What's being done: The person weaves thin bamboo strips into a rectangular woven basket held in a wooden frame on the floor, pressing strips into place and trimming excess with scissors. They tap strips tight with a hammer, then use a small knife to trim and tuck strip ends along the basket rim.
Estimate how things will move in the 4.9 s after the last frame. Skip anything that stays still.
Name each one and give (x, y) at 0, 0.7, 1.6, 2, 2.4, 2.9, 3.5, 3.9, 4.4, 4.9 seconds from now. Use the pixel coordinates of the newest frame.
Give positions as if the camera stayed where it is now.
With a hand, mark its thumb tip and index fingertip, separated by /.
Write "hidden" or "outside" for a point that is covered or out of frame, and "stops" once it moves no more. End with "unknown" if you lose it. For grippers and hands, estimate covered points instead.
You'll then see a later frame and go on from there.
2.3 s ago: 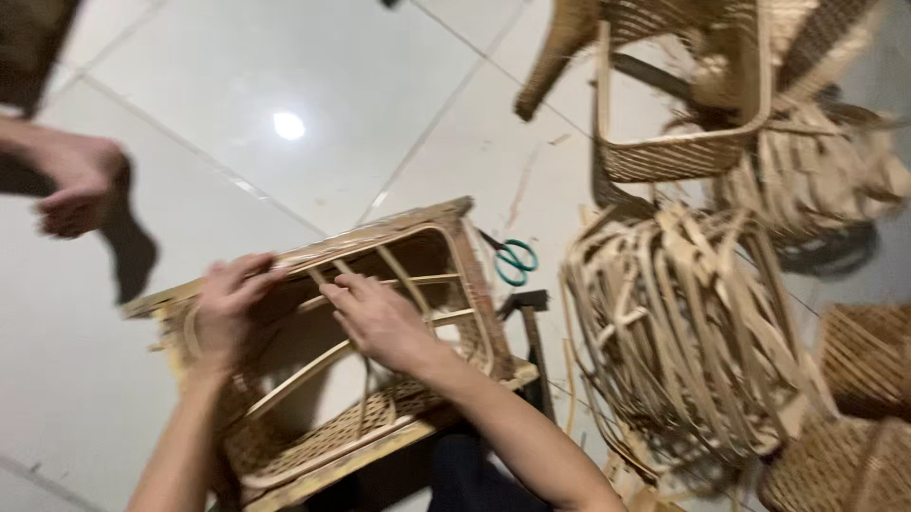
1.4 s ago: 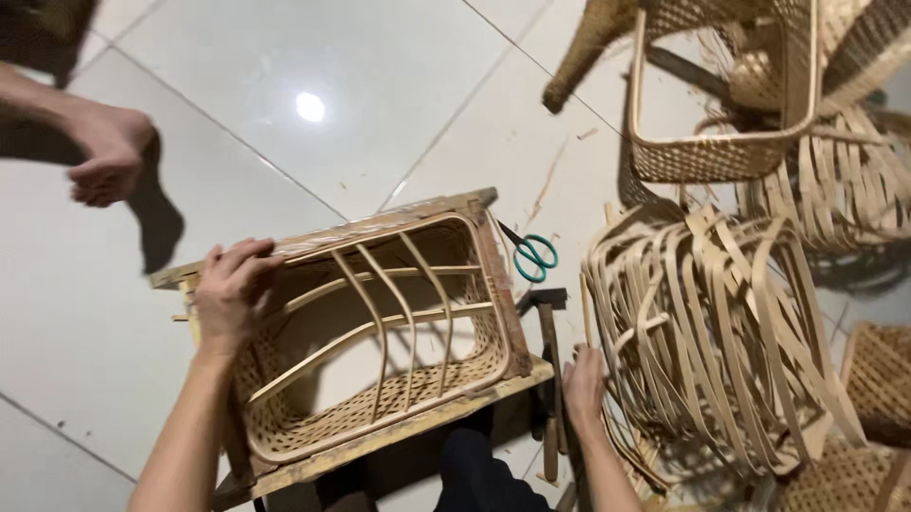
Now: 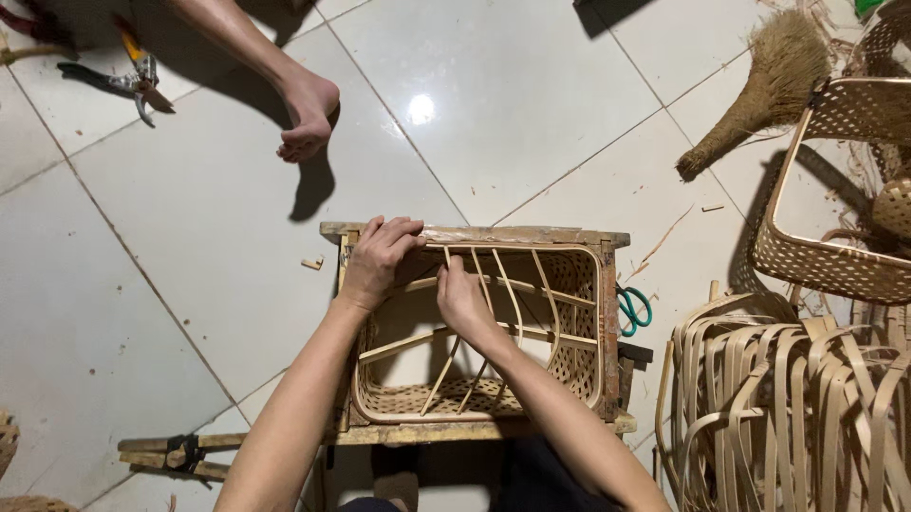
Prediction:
short bamboo brace strip: (457, 338) (467, 336) (460, 333) (466, 342) (466, 342) (466, 342) (466, 342) (453, 318) (419, 303) (408, 312)
left hand: (412, 246)/(419, 238) (404, 255)/(410, 231) (400, 243)/(399, 232) (406, 241)/(405, 212) (409, 250)/(403, 219) (404, 303)/(386, 264) (401, 241)/(391, 233) (398, 250)/(393, 239) (389, 243)/(385, 235) (390, 247)/(386, 240)
right hand: (440, 265)/(448, 271) (430, 263)/(439, 265) (419, 260)/(431, 262) (496, 270)/(500, 244) (557, 241)/(560, 229) (574, 291)/(584, 264) (544, 229)/(549, 213) (423, 279)/(430, 283) (429, 271)/(426, 287) (427, 263)/(414, 265)

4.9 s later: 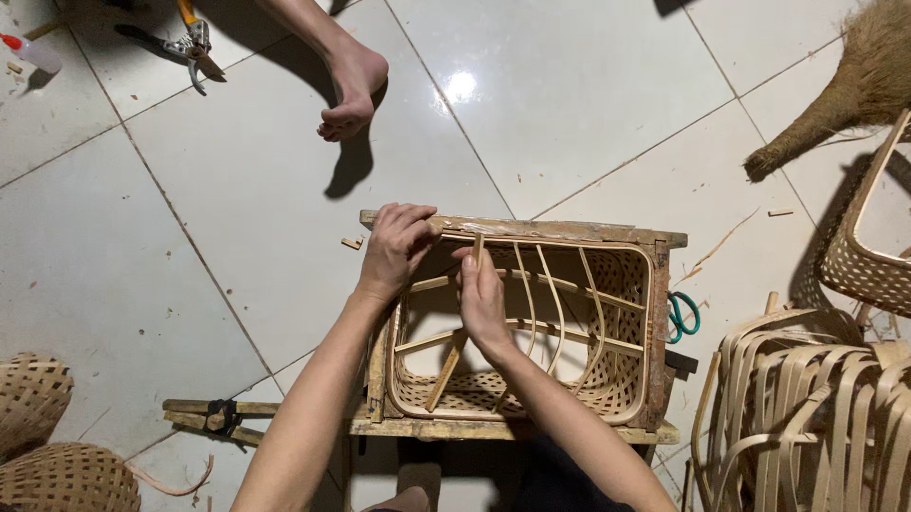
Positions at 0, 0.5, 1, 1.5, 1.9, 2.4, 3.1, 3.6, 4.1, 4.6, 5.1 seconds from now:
short bamboo brace strip: (464, 327) (465, 333) (466, 338) (558, 303) (592, 315) (617, 325) (671, 318) (764, 400) (695, 393) hidden hidden
short bamboo brace strip: (532, 320) (532, 320) (532, 320) (532, 339) (563, 342) (590, 368) (629, 318) (744, 397) (679, 393) hidden hidden
short bamboo brace strip: (561, 324) (561, 324) (561, 324) (561, 324) (575, 348) (594, 355) (634, 321) (748, 402) (682, 397) hidden hidden
short bamboo brace strip: (601, 324) (601, 324) (601, 324) (601, 324) (601, 324) (601, 324) (607, 343) (740, 409) (678, 405) hidden hidden
left hand: (433, 238)/(428, 231) (431, 237)/(428, 229) (429, 237)/(430, 229) (431, 239)/(430, 220) (435, 240)/(429, 214) (437, 239)/(426, 220) (504, 265)/(515, 240) (492, 267)/(509, 243) (484, 282)/(511, 244) (485, 289)/(505, 253) (487, 290)/(508, 252)
right hand: (471, 259)/(455, 259) (452, 266)/(458, 276) (441, 260)/(447, 267) (525, 265)/(528, 267) (558, 276)/(557, 269) (576, 288)/(573, 278) (603, 275)/(605, 267) (735, 357)/(746, 358) (665, 371)/(684, 367) (676, 309)/(695, 297) (676, 295)/(696, 292)

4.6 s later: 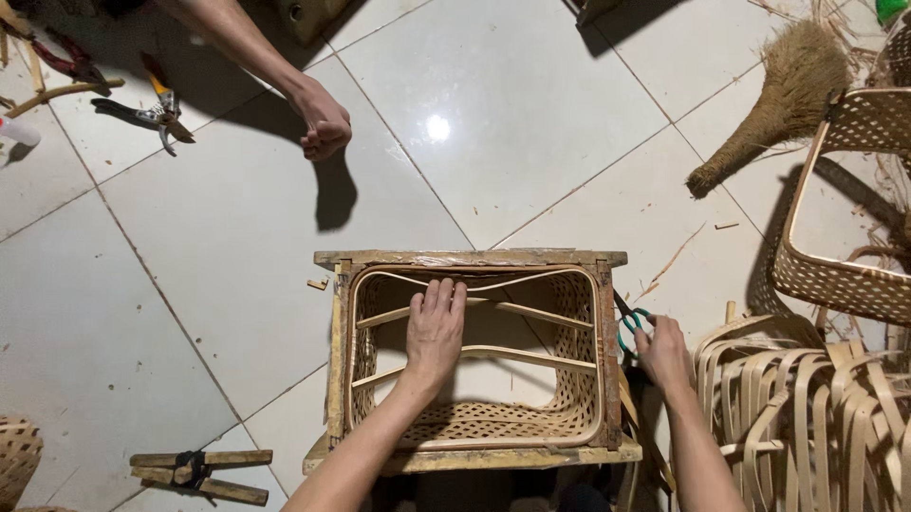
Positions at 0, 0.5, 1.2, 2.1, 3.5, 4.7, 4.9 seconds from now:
green-handled scissors: (632, 324) (637, 313) (461, 291) (448, 288) (446, 285) (454, 274) (452, 295)
left hand: (439, 320)/(456, 283) (440, 321)/(457, 282) (454, 324)/(456, 292) (455, 333)/(447, 325) (461, 343)/(460, 307) (460, 341)/(453, 318) (461, 346)/(450, 327)
right hand: (630, 325)/(647, 313) (629, 312)/(649, 308) (468, 299)/(483, 264) (451, 285)/(471, 256) (443, 269)/(446, 252) (452, 278)/(471, 251) (451, 296)/(467, 263)

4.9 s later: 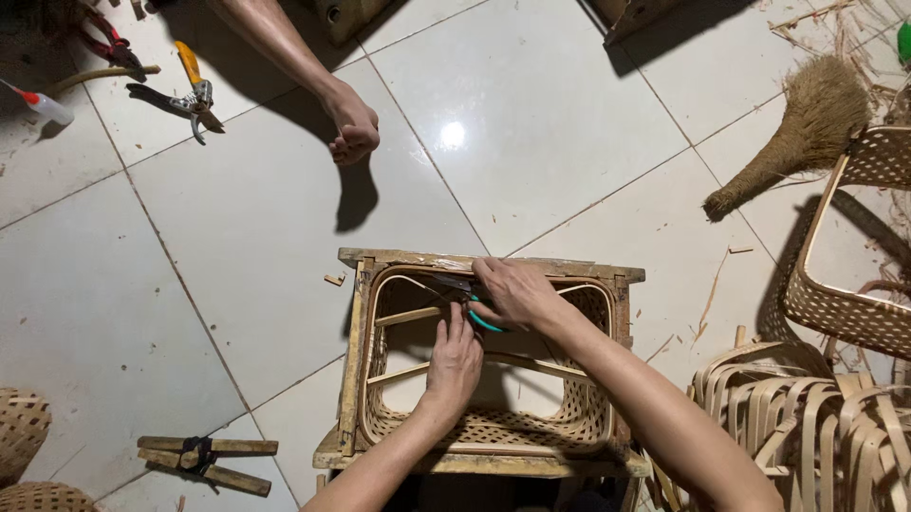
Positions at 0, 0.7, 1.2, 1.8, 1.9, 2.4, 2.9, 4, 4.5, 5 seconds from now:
green-handled scissors: (474, 303) (463, 300) (463, 302) (460, 305) (470, 303) (464, 305) (465, 292) (574, 226) (671, 334) (672, 331)
left hand: (474, 353)/(464, 334) (474, 352)/(465, 332) (476, 359)/(465, 346) (470, 354)/(468, 324) (471, 359)/(469, 331) (472, 356)/(468, 323) (473, 357)/(471, 328) (449, 335)/(474, 293) (448, 339)/(473, 296) (416, 323)/(439, 295)
right hand: (470, 303)/(488, 272) (458, 297)/(472, 267) (454, 301)/(475, 274) (446, 307)/(474, 279) (455, 304)/(482, 279) (455, 309)/(481, 281) (463, 283)/(468, 260) (563, 229)/(593, 217) (673, 328)/(693, 320) (690, 463)/(686, 455)

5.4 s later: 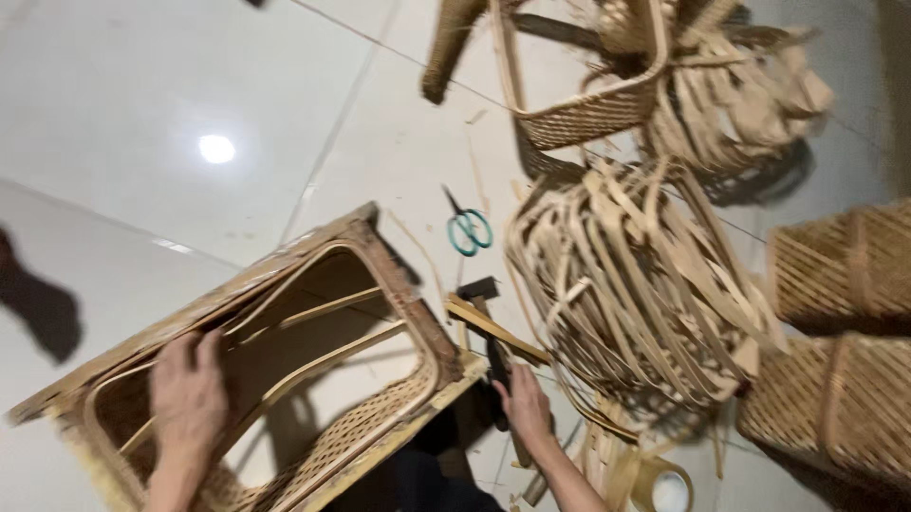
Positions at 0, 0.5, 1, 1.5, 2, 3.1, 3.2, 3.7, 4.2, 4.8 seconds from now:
wooden-handled knife: (541, 484) (526, 437) (511, 388) (494, 334) (163, 267) (191, 266) (200, 263) (215, 261) (405, 237) hidden
left hand: (203, 368)/(213, 329) (207, 351)/(207, 308) (218, 358)/(211, 305) (224, 352)/(218, 300) (225, 334)/(214, 305) (234, 342)/(211, 309) (232, 342)/(210, 308) (233, 344)/(208, 307) (199, 323)/(200, 306) (355, 422)/(352, 409)
right hand: (497, 383)/(509, 369) (490, 371)/(500, 365) (485, 368)/(486, 347) (475, 319)/(479, 297) (154, 310)/(103, 314) (169, 308)/(133, 294) (182, 299)/(147, 287) (184, 296)/(161, 287) (399, 214)/(403, 203) (468, 307)/(473, 294)

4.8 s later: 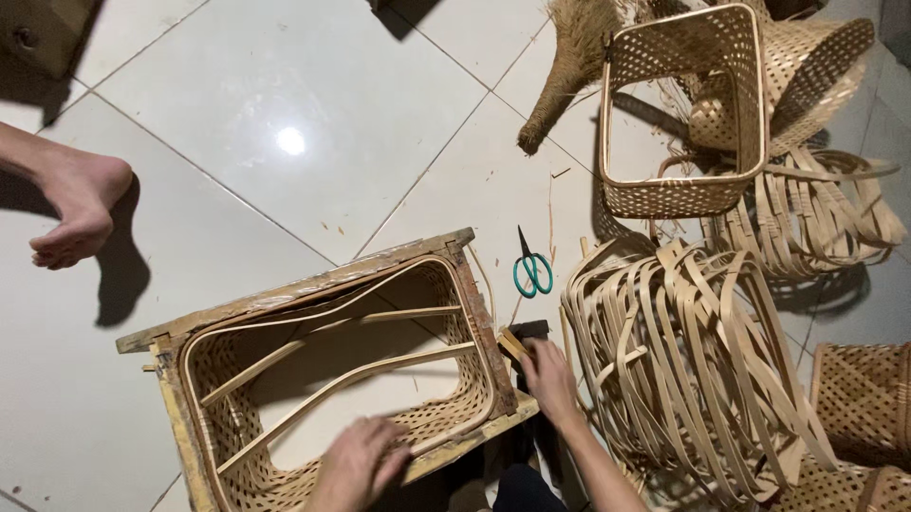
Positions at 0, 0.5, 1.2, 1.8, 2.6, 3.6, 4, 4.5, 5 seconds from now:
short bamboo brace strip: (534, 363) (542, 365) (541, 396) (503, 320) (452, 355) stops
left hand: (406, 445)/(405, 431) (426, 471)/(416, 439) (421, 454)/(417, 444) (361, 333)/(353, 323) (430, 472)/(422, 444) (358, 291)/(357, 280) (358, 291)/(355, 278) (329, 307)/(323, 287) (323, 310)/(320, 292)
right hand: (525, 357)/(531, 346) (526, 337)/(524, 325) (474, 424)/(472, 418) (465, 320)/(447, 309) (438, 264)/(424, 270) (412, 282)/(411, 290) (406, 288)/(411, 288) (356, 298)/(354, 260) (426, 234)/(427, 219)

